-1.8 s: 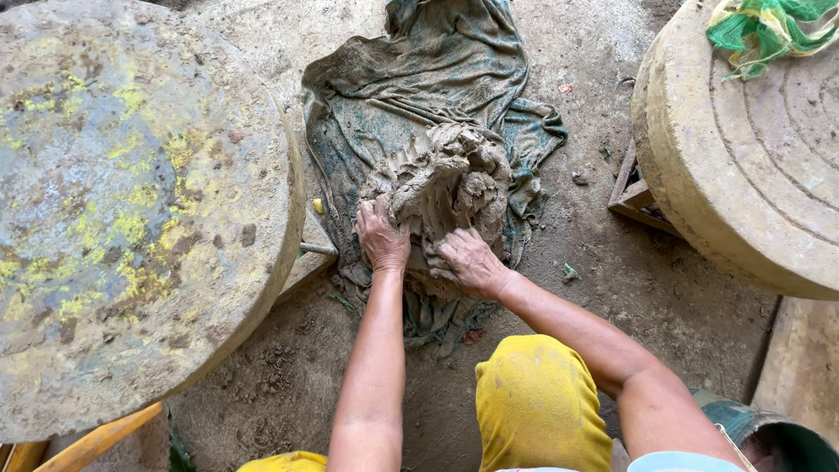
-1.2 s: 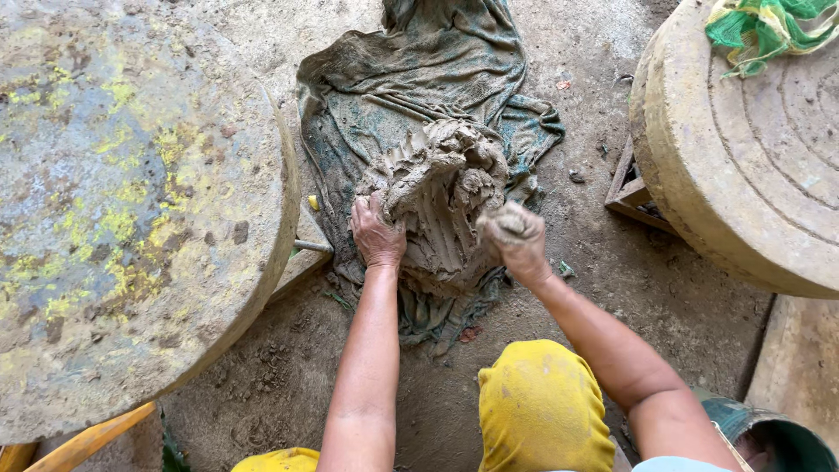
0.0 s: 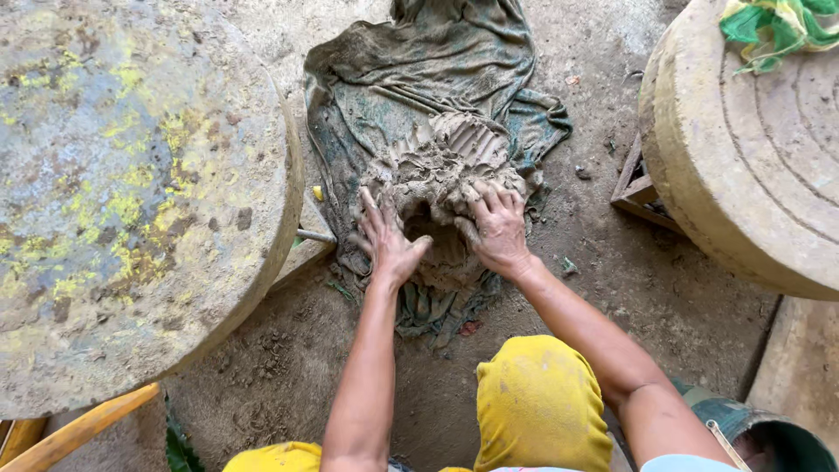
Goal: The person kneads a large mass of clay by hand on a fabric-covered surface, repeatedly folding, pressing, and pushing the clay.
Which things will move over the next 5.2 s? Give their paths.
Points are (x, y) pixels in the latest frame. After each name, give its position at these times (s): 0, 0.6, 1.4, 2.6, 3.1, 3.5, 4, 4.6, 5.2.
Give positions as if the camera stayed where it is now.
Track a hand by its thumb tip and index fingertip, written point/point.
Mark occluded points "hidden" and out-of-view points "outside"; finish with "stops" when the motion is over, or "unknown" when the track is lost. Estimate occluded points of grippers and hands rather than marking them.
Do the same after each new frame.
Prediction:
large mass of wet gray-brown clay: (443, 201) (447, 203) (446, 200) (445, 228) (441, 236) (446, 232) (453, 228) (446, 223) (446, 222)
left hand: (426, 244)/(378, 193) (421, 206)/(432, 175) (416, 191)/(401, 166) (421, 220)/(417, 188) (430, 217)/(426, 182) (410, 206)/(410, 191) (430, 227)/(422, 186) (404, 228)/(410, 197) (392, 206)/(401, 188)
right hand: (456, 216)/(465, 190) (470, 193)/(471, 171) (452, 210)/(454, 188) (441, 211)/(446, 185) (436, 195)/(435, 185) (424, 221)/(418, 204) (447, 199)/(437, 184) (437, 196)/(435, 172) (416, 210)/(418, 190)

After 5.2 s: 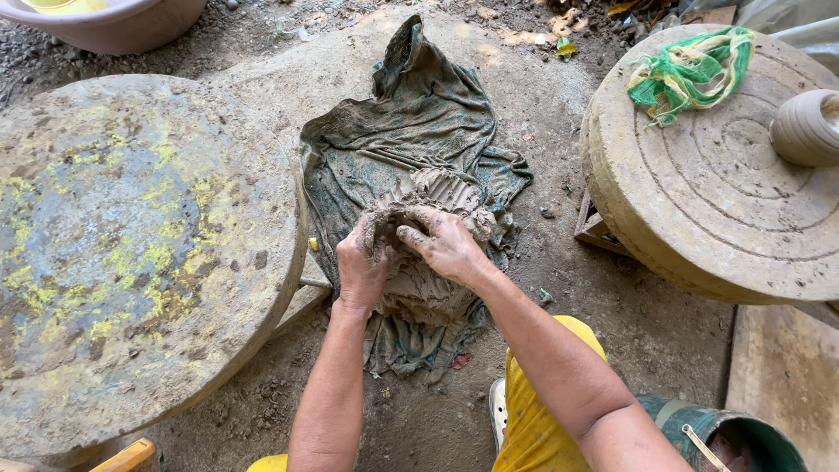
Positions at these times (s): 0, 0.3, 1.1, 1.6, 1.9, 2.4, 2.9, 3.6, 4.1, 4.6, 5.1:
left hand: (381, 234)/(387, 218) (395, 238)/(395, 218) (386, 237)/(368, 193) (402, 246)/(397, 212) (394, 243)/(388, 210) (390, 237)/(386, 225) (322, 239)/(386, 210) (394, 241)/(392, 203) (417, 246)/(373, 199) (385, 232)/(374, 206) (387, 233)/(392, 231)
right hand: (400, 232)/(400, 218) (401, 223)/(398, 218) (406, 246)/(398, 210) (416, 229)/(407, 210) (418, 230)/(408, 216) (391, 241)/(395, 225) (395, 236)/(395, 204) (417, 208)/(410, 208) (416, 213)/(398, 219) (411, 219)/(390, 236) (418, 212)/(407, 223)

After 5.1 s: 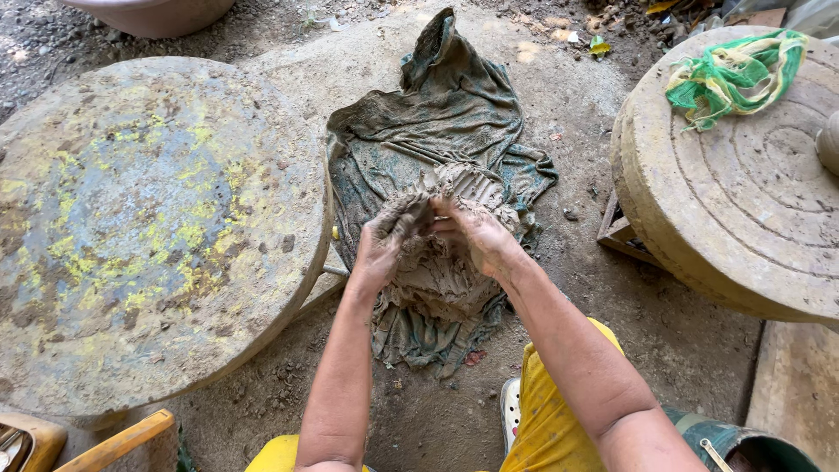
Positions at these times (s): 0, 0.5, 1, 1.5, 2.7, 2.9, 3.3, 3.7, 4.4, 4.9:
left hand: (412, 221)/(417, 220) (419, 235)/(423, 202) (430, 227)/(411, 196) (416, 213)/(410, 199) (416, 239)/(425, 206) (414, 223)/(423, 210) (448, 253)/(425, 225) (410, 217)/(418, 202) (414, 248)/(398, 226) (411, 250)/(393, 224)
right hand: (446, 202)/(433, 213) (456, 201)/(441, 203) (440, 211)/(428, 210) (479, 175)/(466, 169) (484, 251)/(482, 201) (482, 229)/(478, 216) (491, 232)/(483, 217) (477, 237)/(491, 205) (480, 251)/(517, 193) (494, 210)/(494, 208)

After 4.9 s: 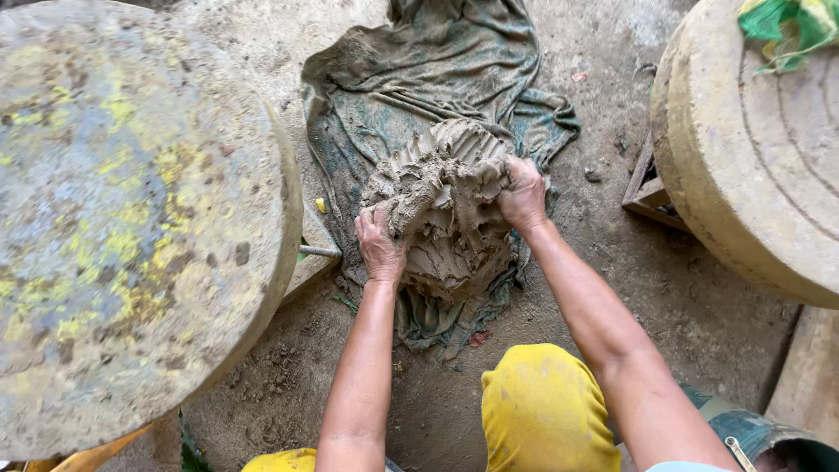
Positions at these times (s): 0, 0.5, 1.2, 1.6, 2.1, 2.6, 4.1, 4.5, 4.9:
left hand: (401, 230)/(378, 203) (402, 218)/(328, 178) (461, 182)/(466, 179) (461, 249)/(486, 208) (468, 199)/(483, 176) (473, 208)/(476, 205) (454, 180)/(451, 175) (451, 197)/(400, 149) (414, 226)/(381, 200)
right hand: (495, 183)/(495, 181) (519, 230)/(548, 173) (496, 201)/(492, 188) (478, 281)/(499, 225) (503, 228)/(500, 197) (500, 228)/(488, 207) (518, 203)/(527, 188) (512, 233)/(500, 217) (497, 233)/(497, 221)

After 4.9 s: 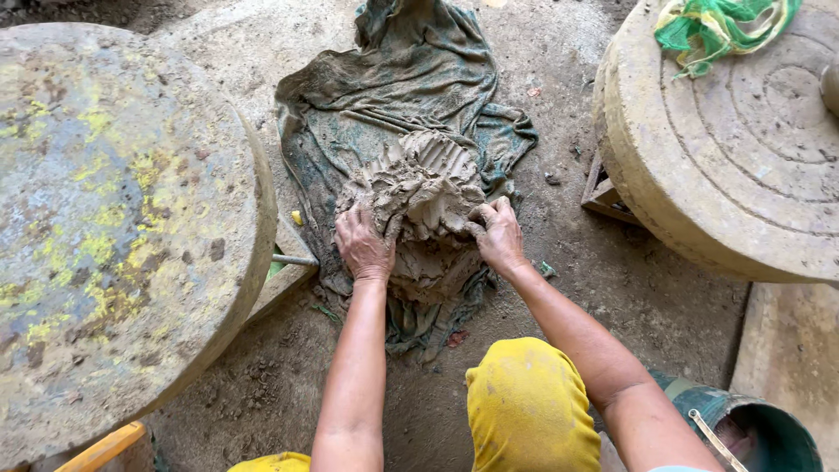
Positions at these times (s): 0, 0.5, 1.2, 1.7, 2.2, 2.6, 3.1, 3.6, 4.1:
left hand: (394, 229)/(361, 205) (393, 232)/(358, 205) (396, 225)/(357, 205) (377, 228)/(364, 201) (370, 225)/(362, 207) (387, 229)/(362, 204) (349, 213)/(338, 204) (358, 221)/(352, 211) (383, 232)/(350, 217)
right hand: (473, 230)/(471, 218) (472, 230)/(471, 216) (491, 240)/(490, 239) (555, 107)/(518, 76) (467, 225)/(460, 188) (446, 287)/(447, 276) (477, 128)/(502, 86) (477, 184)/(471, 173) (452, 154)/(454, 138)

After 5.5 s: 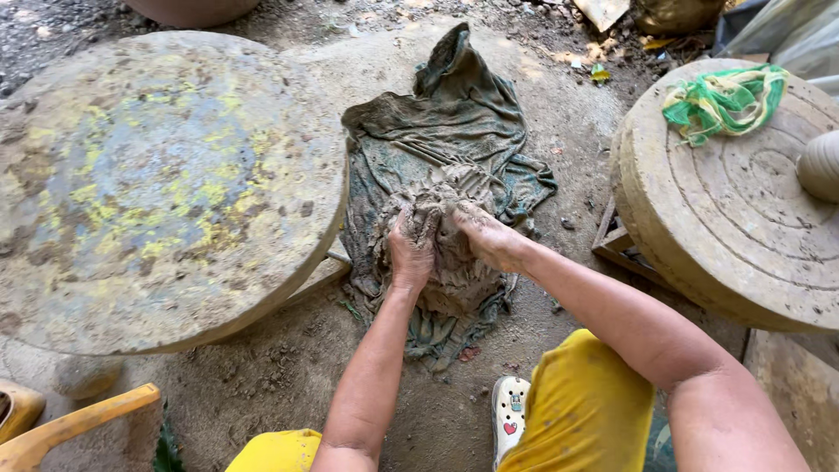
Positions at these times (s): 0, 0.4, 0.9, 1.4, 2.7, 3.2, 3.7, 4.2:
left hand: (429, 220)/(427, 205) (472, 255)/(424, 203) (432, 219)/(425, 208) (458, 233)/(404, 208) (440, 226)/(419, 198) (413, 232)/(417, 224) (420, 238)/(413, 218) (475, 253)/(452, 200)
right hand: (451, 216)/(454, 216) (464, 209)/(465, 203) (455, 230)/(463, 216) (468, 210)/(459, 214) (460, 211)/(456, 194) (482, 188)/(475, 182) (484, 194)/(480, 181) (525, 169)/(516, 166)

